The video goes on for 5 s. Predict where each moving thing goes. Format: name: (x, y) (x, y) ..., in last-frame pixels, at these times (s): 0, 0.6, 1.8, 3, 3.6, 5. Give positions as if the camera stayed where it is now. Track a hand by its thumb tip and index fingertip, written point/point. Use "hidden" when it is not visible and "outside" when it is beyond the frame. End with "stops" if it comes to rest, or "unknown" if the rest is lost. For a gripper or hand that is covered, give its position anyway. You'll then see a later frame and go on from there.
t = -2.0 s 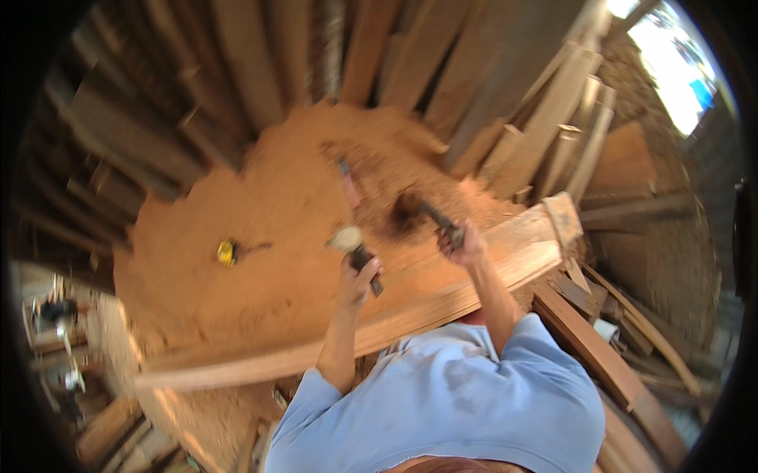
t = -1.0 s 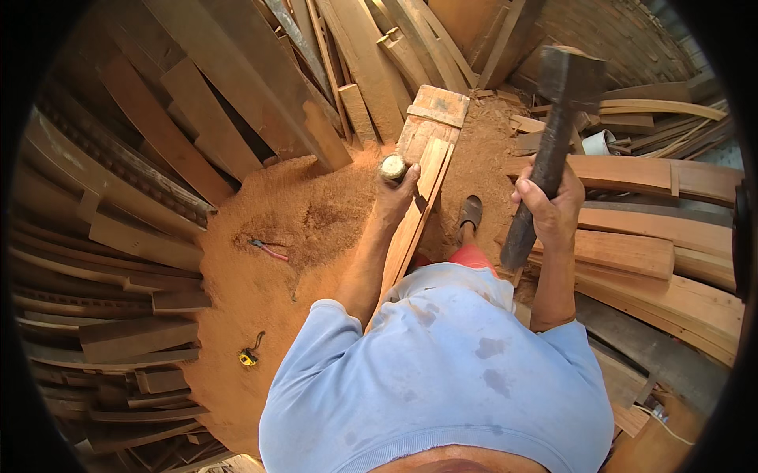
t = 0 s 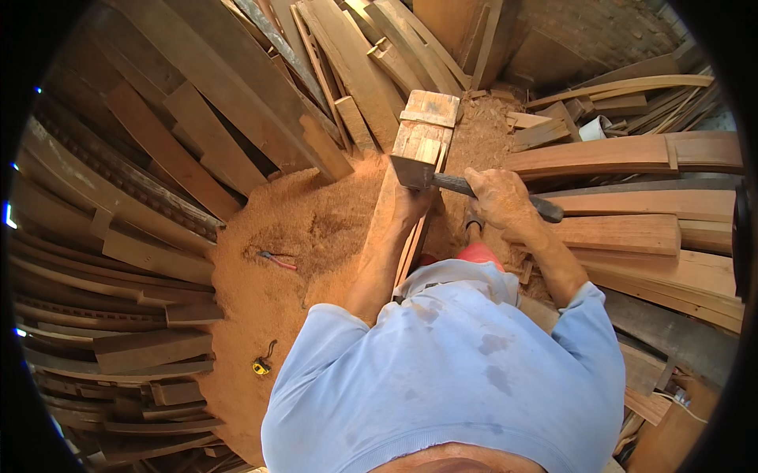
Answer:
axe with dark handle: (452, 183) (451, 169) (514, 130) (496, 190) (489, 157) (428, 133)
wood chisel: (407, 181) (420, 180) (423, 184) (417, 203) (435, 173) (432, 178)
left hand: (436, 180)/(433, 172) (441, 179)/(429, 166) (440, 187)/(434, 178) (436, 191)/(427, 187) (446, 185)/(421, 160) (420, 228)/(397, 224)
right hand: (479, 195)/(477, 179) (469, 187)/(475, 174) (464, 165)/(476, 159) (485, 213)/(492, 213) (485, 175)/(491, 175) (418, 152)/(418, 149)

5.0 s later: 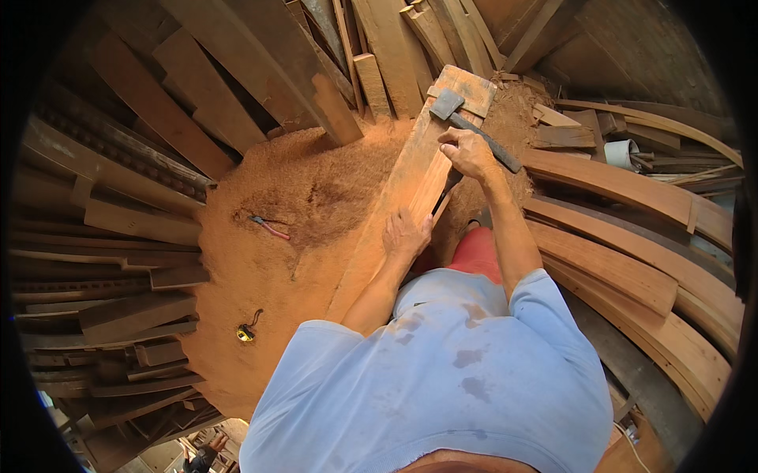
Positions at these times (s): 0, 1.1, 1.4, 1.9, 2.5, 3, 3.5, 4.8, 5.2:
axe with dark handle: (463, 124) (463, 124) (463, 124) (463, 124) (463, 124) (463, 124) (463, 124) (502, 134) (629, 235)
wood chisel: (454, 176) (452, 181) (452, 179) (455, 172) (454, 174) (458, 165) (438, 149) (416, 188) (424, 200)
long split wooden plank: (409, 231) (399, 243) (398, 242) (400, 240) (401, 243) (403, 238) (405, 238) (401, 254) (401, 254)
left hand: (427, 221)/(403, 211) (410, 239)/(395, 234) (408, 238)/(394, 233) (408, 243)/(394, 240) (409, 246)/(395, 242) (409, 244)/(395, 236) (407, 240)/(390, 229) (430, 193)/(425, 182) (440, 199)/(437, 197)
right hand: (444, 145)/(444, 140) (442, 138)/(447, 134) (443, 137)/(450, 129) (451, 133)/(456, 132) (457, 134)/(461, 134) (465, 118)/(468, 119) (447, 113)/(452, 110) (513, 198)/(517, 195) (555, 221)/(564, 209)

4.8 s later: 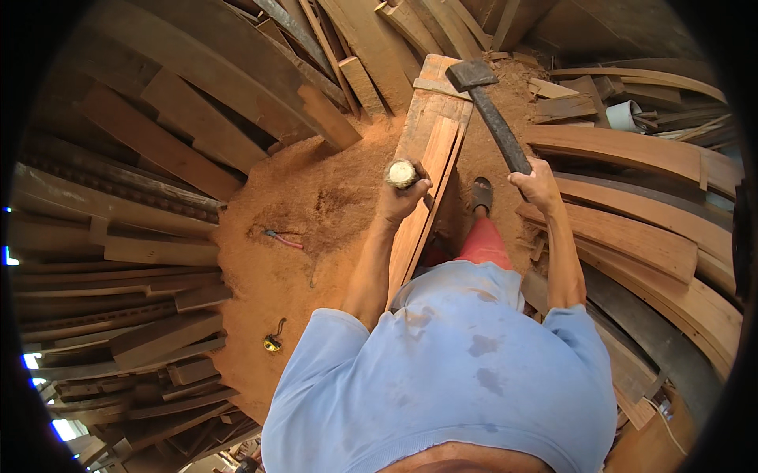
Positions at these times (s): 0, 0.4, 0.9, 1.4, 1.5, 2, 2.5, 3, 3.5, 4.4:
axe with dark handle: (490, 114) (612, 157) (509, 155) (484, 184) (487, 176) (477, 194) (506, 180) (448, 77) (455, 95) (461, 102)
wood chisel: (409, 181) (420, 192) (423, 200) (429, 208) (423, 211) (426, 211) stops
long split wooden plank: (406, 246) (406, 246) (406, 246) (406, 246) (406, 246) (406, 246) (407, 238) (410, 231) (385, 294) (387, 288)
left hand: (427, 184)/(420, 174) (440, 189)/(436, 186) (446, 191)/(437, 189) (452, 198)/(442, 191) (450, 198)/(439, 192) (454, 194)/(444, 185) (422, 220)/(401, 206) (424, 234)/(399, 230) (428, 238)/(402, 234) (423, 240)/(397, 234)
right hand: (514, 177)/(517, 173) (537, 195)/(548, 181) (497, 214)/(513, 198) (500, 227)/(506, 208) (494, 226)/(507, 206) (498, 222)/(505, 211) (499, 210)/(507, 204) (476, 91)/(475, 77) (472, 107)/(471, 94) (438, 206)/(437, 201)

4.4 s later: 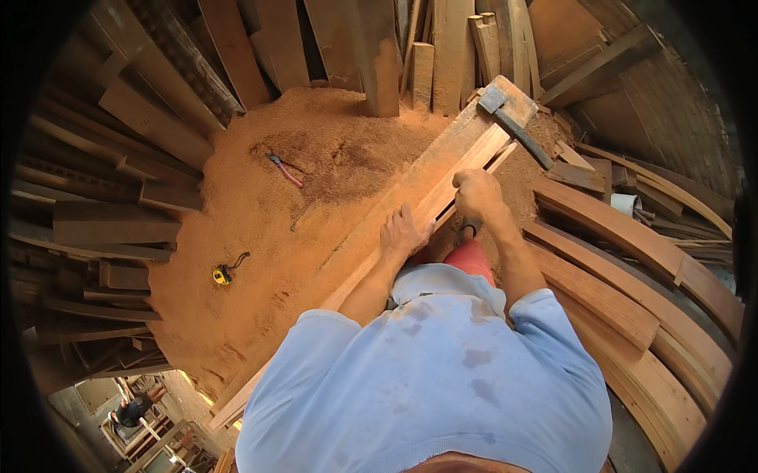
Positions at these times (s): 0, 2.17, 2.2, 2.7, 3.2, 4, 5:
wood chisel: (462, 197) hidden hidden hidden hidden hidden (500, 121)
long split wooden plank: (385, 254) (446, 211) stops
left hand: (430, 225)/(406, 210) (490, 191)/(473, 143) (493, 188)/(477, 140) (461, 209)/(441, 172) (493, 169)/(477, 135) (488, 157)/(470, 133) (509, 134)/(498, 115)
right hand: (465, 196)/(464, 193) (470, 158)/(475, 155) (475, 154)/(480, 151) (419, 211)/(425, 206) (482, 141)/(484, 141) (474, 139)/(477, 138) (526, 144)/(539, 134)

